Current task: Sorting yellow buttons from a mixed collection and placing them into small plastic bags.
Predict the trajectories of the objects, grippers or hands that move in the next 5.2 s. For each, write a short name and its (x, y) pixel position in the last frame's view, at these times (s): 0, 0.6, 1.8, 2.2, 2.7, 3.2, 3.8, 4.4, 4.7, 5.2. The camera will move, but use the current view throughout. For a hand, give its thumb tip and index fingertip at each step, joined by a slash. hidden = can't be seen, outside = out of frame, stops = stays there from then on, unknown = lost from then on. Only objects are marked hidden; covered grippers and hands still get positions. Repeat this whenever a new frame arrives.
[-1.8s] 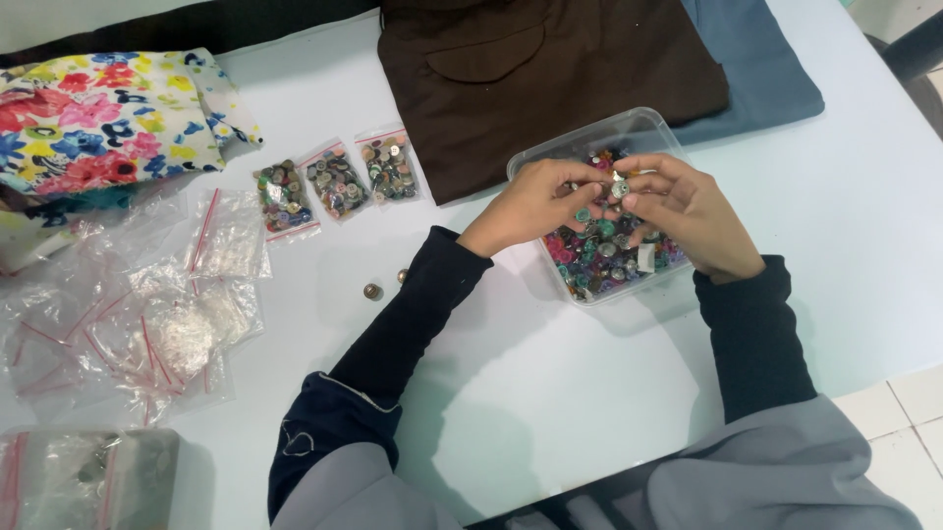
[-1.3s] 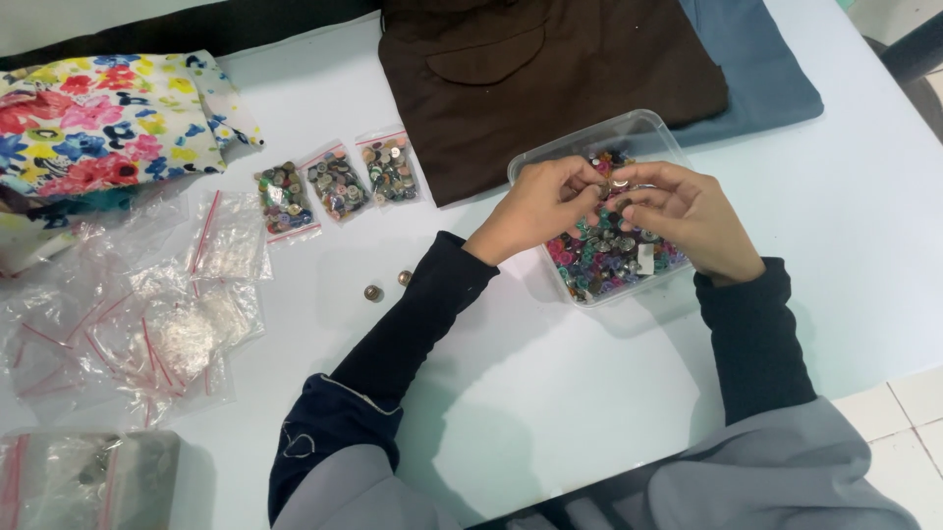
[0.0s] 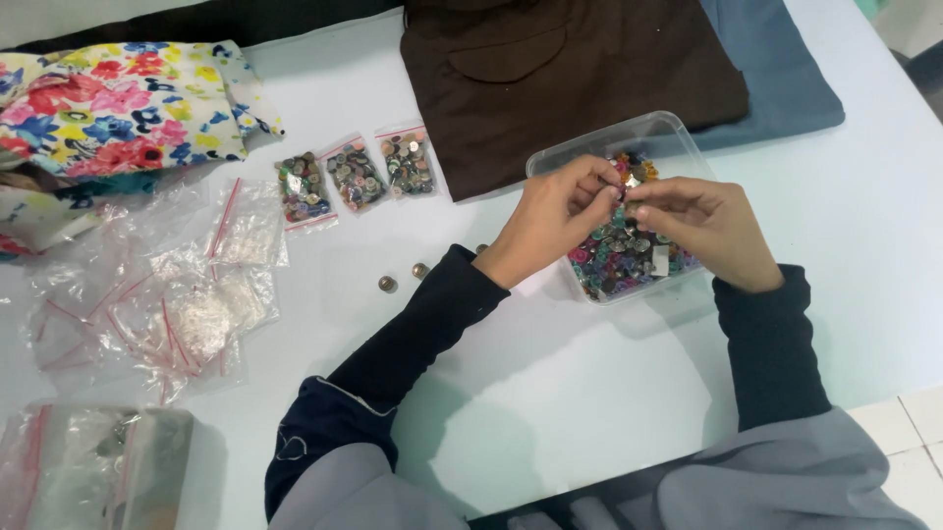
round dark metal button: hidden (487, 338) (440, 279) stops
round dark metal button: hidden (432, 271) (405, 297) stops
left hand: (616, 194)/(617, 189) (419, 295)/(420, 281) (394, 317)/(395, 301) (399, 297)/(395, 279) (573, 204)/(570, 168) (619, 258)/(601, 184) (601, 204)/(601, 198) (622, 186)/(633, 169) (629, 178)/(636, 166) (635, 176)/(635, 167)
right hand: (637, 215)/(628, 195) (487, 358)/(479, 352) (439, 291)/(433, 289) (435, 311)/(426, 296) (637, 178)/(635, 166) (610, 244)/(615, 175) (630, 228)/(622, 197) (651, 176)/(634, 171) (655, 173)/(644, 159) (640, 174)/(638, 157)

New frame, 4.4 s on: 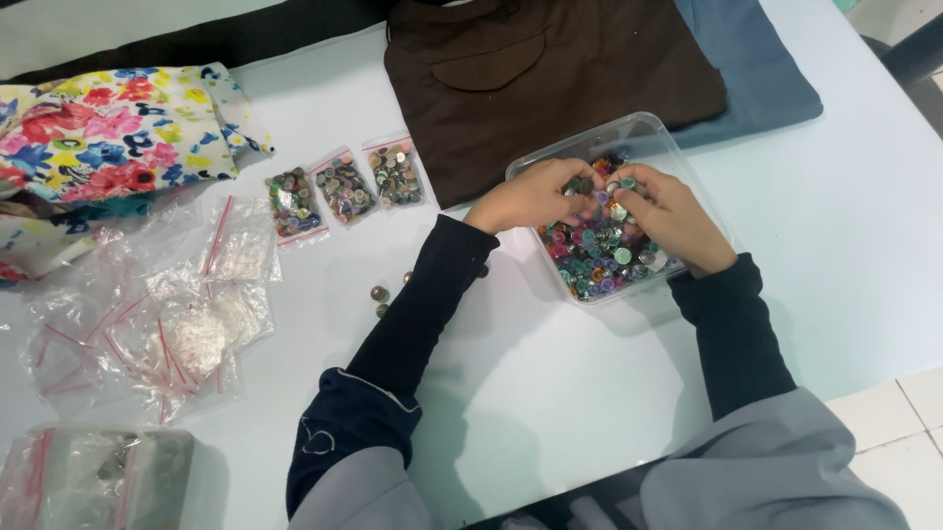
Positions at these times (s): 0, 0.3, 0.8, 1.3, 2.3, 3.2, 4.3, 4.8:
small clear zip bag with red seal: hidden hidden hidden hidden hidden hidden (214, 365) (255, 358)
round dark metal button: hidden hidden hidden hidden (332, 337) hidden (313, 320) hidden
left hand: (588, 202)/(600, 184) (594, 194)/(603, 181) (601, 191)/(603, 181) (519, 184)/(556, 184) (347, 346)/(339, 338) (331, 348)/(313, 337) (227, 376)/(219, 358) (234, 367)/(245, 340)
right hand: (619, 190)/(603, 185) (622, 187)/(611, 173) (606, 189)/(602, 173) (632, 170)/(642, 153) (345, 338)/(344, 337) (328, 324)/(322, 315) (248, 364)/(226, 367) (303, 363)/(295, 299)

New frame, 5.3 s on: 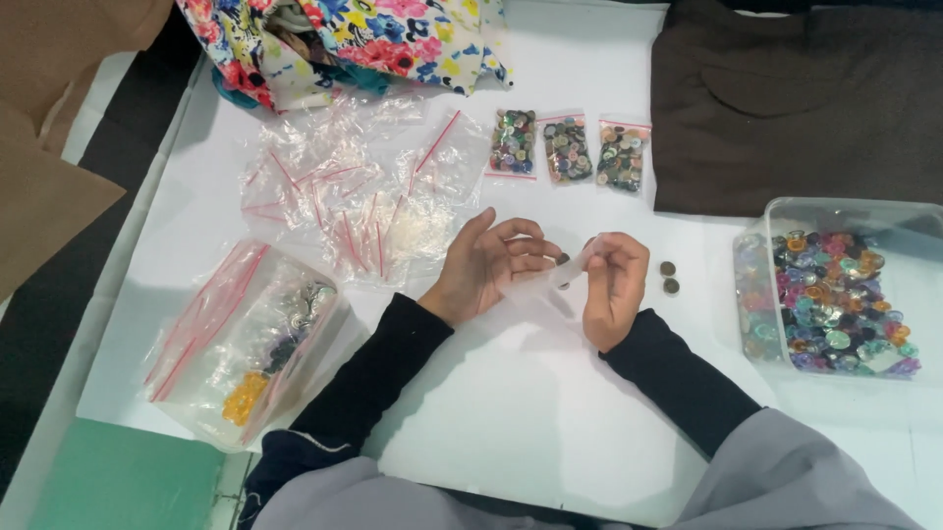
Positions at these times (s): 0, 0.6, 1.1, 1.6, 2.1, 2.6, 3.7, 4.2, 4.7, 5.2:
small clear zip bag with red seal: (542, 287) (538, 283) (536, 277) (524, 256) (491, 218) (536, 258) (540, 259) (531, 248) (551, 264) (567, 256)
round dark metal button: (596, 260) (596, 260) (596, 260) (596, 260) (596, 260) (596, 260) (596, 260) (596, 260) (612, 225) hidden
round dark metal button: (598, 279) (598, 279) (598, 279) (598, 279) (598, 279) (598, 279) (598, 279) (598, 279) (614, 229) hidden
round dark metal button: (561, 259) (561, 259) (561, 259) (561, 259) (561, 259) hidden (598, 224) hidden hidden hidden
round dark metal button: (563, 283) (563, 283) (563, 283) (563, 283) (563, 283) (563, 283) (601, 224) hidden hidden hidden
round dark metal button: (522, 279) (522, 279) (522, 279) (522, 279) (551, 259) (592, 231) hidden hidden hidden hidden
left hand: (483, 209)/(537, 234) (556, 249)/(578, 258) (558, 251)/(582, 260) (549, 238)/(560, 229) (476, 177)/(502, 176) (548, 242)/(570, 232) (546, 236)/(571, 226) (517, 196)/(558, 207) (555, 236)/(587, 234) (571, 218)/(602, 226)
right hand: (602, 256)/(603, 237) (566, 264)/(570, 252) (582, 256)/(575, 254) (583, 270)/(573, 261) (531, 285)/(520, 272) (594, 237)/(587, 220) (602, 233)/(592, 213) (604, 279)/(593, 248) (609, 237)/(599, 214) (624, 244)/(600, 215)

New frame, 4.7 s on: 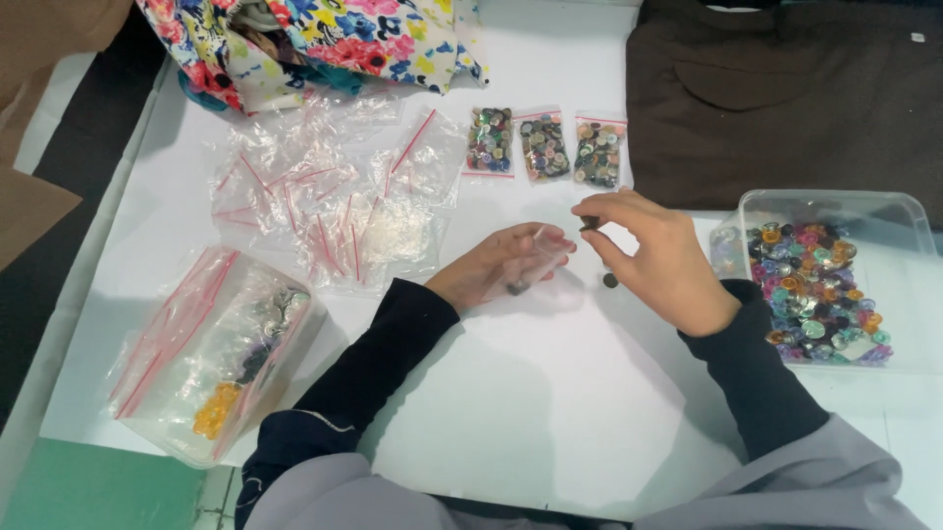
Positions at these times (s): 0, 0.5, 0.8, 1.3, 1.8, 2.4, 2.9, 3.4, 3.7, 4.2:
small clear zip bag with red seal: (530, 262) (547, 254) (537, 247) (549, 256) (540, 251) (548, 260) (536, 234) (551, 211) (563, 201) (568, 202)
round dark metal button: hidden hidden (605, 260) (607, 212) hidden hidden hidden hidden hidden hidden
round dark metal button: (610, 280) (610, 280) (609, 256) (608, 216) hidden hidden hidden hidden hidden hidden
left hand: (533, 233)/(566, 231) (548, 215)/(581, 222) (534, 197)/(568, 211) (555, 230)/(583, 226) (536, 206)/(572, 219) (555, 228)/(588, 232) (512, 184)/(561, 194) (523, 186)/(546, 178) (569, 232)/(563, 206) (564, 217)/(561, 211)
right hand: (586, 234)/(574, 210) (601, 240)/(576, 212) (609, 277)/(603, 256) (602, 228)/(597, 200) (645, 278)/(636, 239) (599, 225)/(601, 208) (579, 208)/(593, 173) (557, 216)/(557, 210) (569, 208)/(574, 209) (572, 207)/(576, 203)

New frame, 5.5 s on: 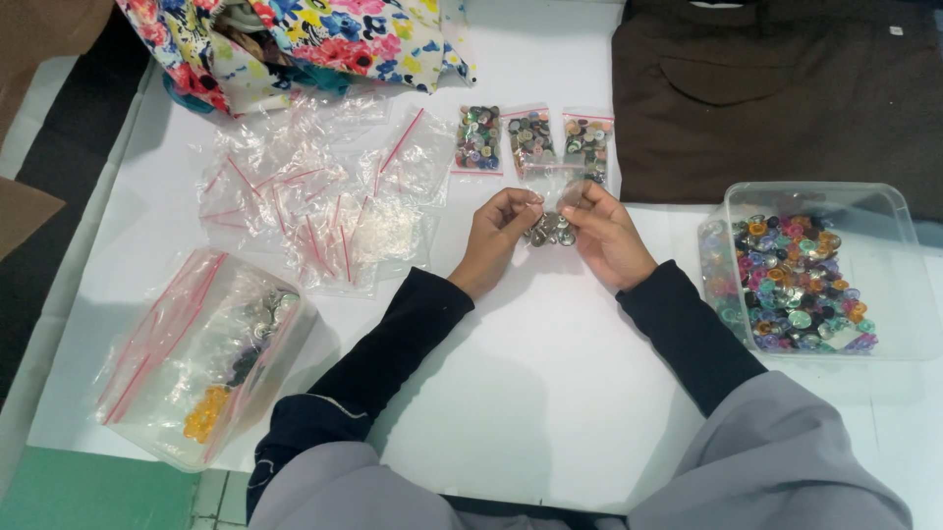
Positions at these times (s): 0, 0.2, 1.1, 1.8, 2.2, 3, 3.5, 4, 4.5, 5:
small clear zip bag with red seal: (551, 206) (558, 216) (549, 271) (552, 263) (550, 256) (555, 269) (541, 242) (564, 228) (567, 222) (574, 222)
left hand: (539, 208)/(543, 202) (545, 216)/(547, 207) (545, 238)/(541, 243) (538, 228)/(536, 241) (534, 223)/(534, 235) (556, 237)/(557, 250) (525, 206)/(538, 222) (557, 234)/(552, 238) (558, 253)/(553, 239) (558, 248)/(556, 232)
right hand: (562, 210)/(565, 196) (560, 214)/(565, 205) (570, 241)/(568, 255) (588, 231)/(583, 246) (581, 234)/(575, 241) (571, 234)/(563, 249) (553, 253)/(552, 248) (574, 228)/(576, 235) (584, 221)/(581, 226) (567, 244)/(569, 222)

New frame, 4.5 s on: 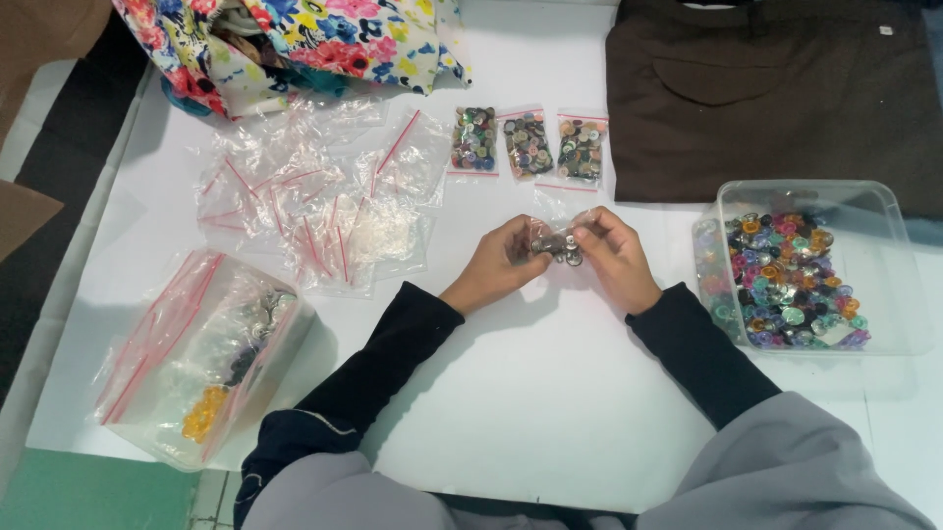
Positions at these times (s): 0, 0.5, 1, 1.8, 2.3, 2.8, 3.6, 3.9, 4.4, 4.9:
small clear zip bag with red seal: (560, 227) (566, 227) (564, 232) (511, 256) (311, 278) (118, 342) (145, 344) (180, 337) (196, 311) (212, 309)
left hand: (551, 258)/(546, 243) (550, 253)/(549, 237) (556, 256)/(551, 238) (502, 266)/(496, 262) (315, 304)/(304, 298) (119, 359)/(101, 367) (99, 371)/(49, 357) (185, 393)/(154, 376) (220, 355)/(187, 345) (215, 342)/(195, 352)
right hand: (576, 226)/(573, 230) (559, 249)/(562, 227) (565, 238)/(561, 230) (512, 264)/(506, 259) (326, 289)/(314, 262) (136, 330)/(100, 293) (174, 344)/(150, 311) (194, 357)/(173, 336) (185, 337)/(169, 305) (198, 333)/(189, 312)

